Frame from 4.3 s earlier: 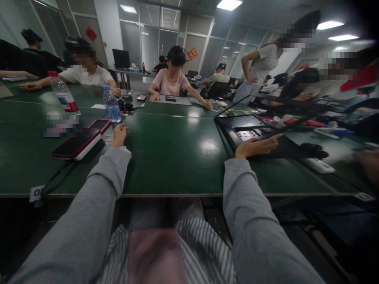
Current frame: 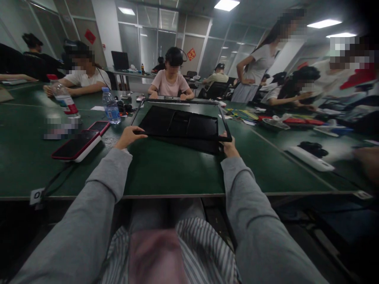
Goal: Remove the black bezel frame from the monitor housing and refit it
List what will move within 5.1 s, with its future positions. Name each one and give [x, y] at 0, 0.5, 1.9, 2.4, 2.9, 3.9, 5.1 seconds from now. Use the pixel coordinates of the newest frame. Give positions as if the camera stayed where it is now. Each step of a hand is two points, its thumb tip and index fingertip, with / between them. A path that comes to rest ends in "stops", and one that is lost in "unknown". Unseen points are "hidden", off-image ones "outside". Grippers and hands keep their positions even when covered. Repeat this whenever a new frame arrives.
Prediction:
black bezel frame: [181, 118] [178, 125] [176, 128] [177, 128] [177, 128] [180, 129] [248, 128]
black monitor housing: [181, 129] [181, 129] [176, 129] [177, 129] [177, 129] [180, 130] [245, 132]
left hand: [160, 136]/[155, 133] [159, 137]/[158, 134] [146, 130]/[145, 129] [148, 131]/[146, 132] [148, 132]/[147, 134] [144, 129]/[144, 128] [138, 132]/[137, 127]

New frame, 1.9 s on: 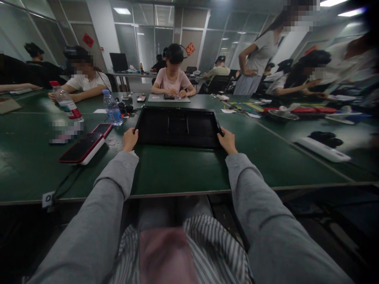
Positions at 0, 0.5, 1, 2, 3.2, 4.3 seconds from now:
black bezel frame: [178, 127] [179, 126] [179, 127] [182, 127] [252, 122] [177, 122]
black monitor housing: [178, 128] [179, 127] [180, 128] [182, 128] [250, 127] [251, 127]
left hand: [149, 130]/[147, 129] [150, 132]/[148, 133] [151, 132]/[150, 134] [147, 130]/[146, 129] [141, 133]/[140, 128] [147, 130]/[147, 131]
right hand: [230, 134]/[232, 127] [230, 134]/[231, 128] [232, 133]/[232, 128] [233, 133]/[234, 127] [277, 144]/[296, 136] [229, 133]/[234, 128]

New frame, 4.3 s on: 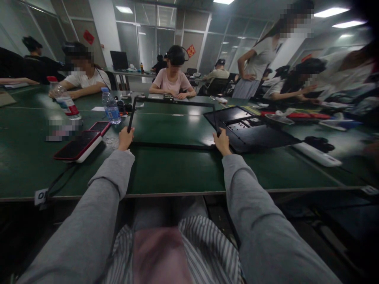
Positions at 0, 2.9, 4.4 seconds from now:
black monitor housing: [248, 129] [218, 124] [180, 128]
left hand: [144, 129]/[144, 130] [160, 137]/[156, 135] [164, 135]/[158, 141]
right hand: [226, 134]/[231, 130] [239, 133]/[247, 123] [231, 138]/[233, 130]

